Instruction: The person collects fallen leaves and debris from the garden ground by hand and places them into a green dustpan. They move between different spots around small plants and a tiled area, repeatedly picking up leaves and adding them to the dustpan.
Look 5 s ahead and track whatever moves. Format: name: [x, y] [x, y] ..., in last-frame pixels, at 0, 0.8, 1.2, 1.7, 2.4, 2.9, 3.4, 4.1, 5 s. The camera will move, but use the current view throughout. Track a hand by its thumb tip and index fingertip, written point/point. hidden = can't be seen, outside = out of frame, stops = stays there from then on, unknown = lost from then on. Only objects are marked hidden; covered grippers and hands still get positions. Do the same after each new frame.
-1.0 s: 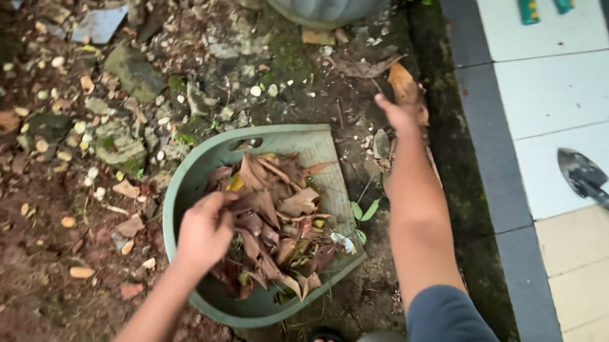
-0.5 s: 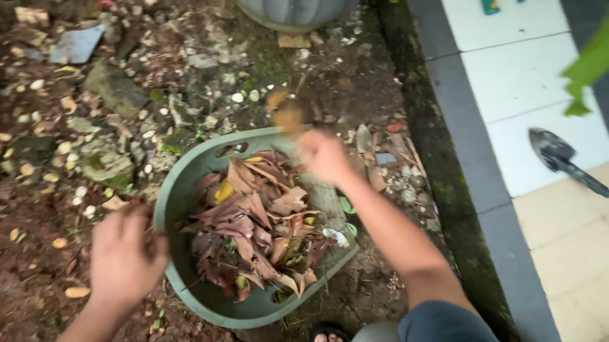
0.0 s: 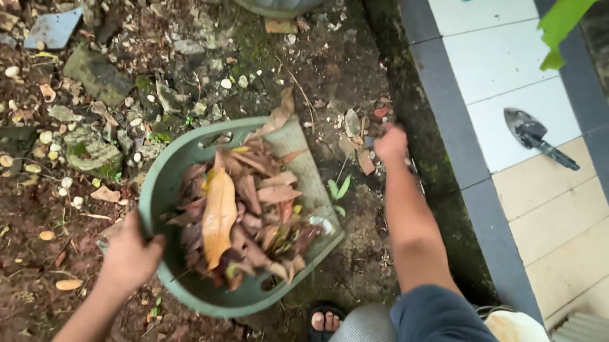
green dustpan: [238, 217] [210, 225] [209, 227] [210, 228] [217, 229] [220, 228] [221, 229] [208, 223] [214, 226]
long grey-brown dry leaf: [278, 115] [278, 115] [278, 115] [278, 115] [278, 115] [276, 125] [222, 233] stops
thin twig: [301, 90] [301, 90] [301, 90] [301, 90] [294, 79] [242, 162] [166, 283] stops
left hand: [151, 242]/[147, 224] [128, 242]/[107, 232] [127, 241]/[104, 231] [128, 241]/[104, 226] [126, 243]/[109, 231] [132, 243]/[113, 230] [129, 244]/[120, 236] [128, 238]/[106, 234] [129, 234]/[114, 230]
right hand: [383, 140]/[381, 128] [269, 185]/[255, 172] [397, 158]/[392, 154] [373, 128]/[377, 118] [302, 94]/[319, 88] [281, 116]/[285, 115] [272, 145]/[263, 135] [345, 173]/[330, 162] [309, 170]/[294, 166]

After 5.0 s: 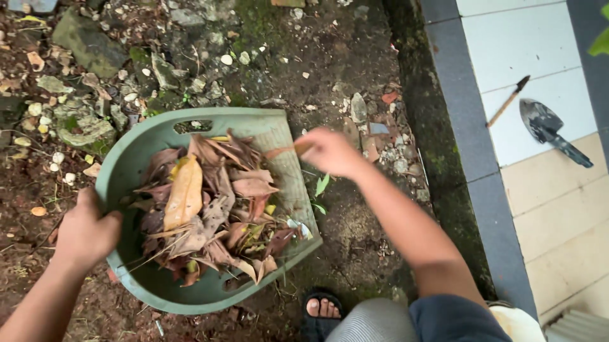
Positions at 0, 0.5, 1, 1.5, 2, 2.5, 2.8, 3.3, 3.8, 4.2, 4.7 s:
green dustpan: [206, 209] [205, 208] [202, 221] [193, 226] [90, 233] [28, 233] [55, 226] [12, 242] [7, 245] outside outside
left hand: [114, 215]/[99, 210] [113, 233]/[96, 228] [103, 268]/[84, 252] [123, 299]/[127, 277] outside/[54, 337] outside/[7, 341] outside/[22, 335] outside outside outside outside
right hand: [306, 155]/[290, 150] [338, 51]/[346, 41] [199, 77]/[197, 58] [259, 127]/[261, 113] [299, 122]/[296, 114] [293, 160]/[292, 159] [248, 170]/[241, 153] [226, 146]/[225, 130] [211, 177]/[202, 173] [172, 155]/[161, 148] [145, 136]/[146, 137]

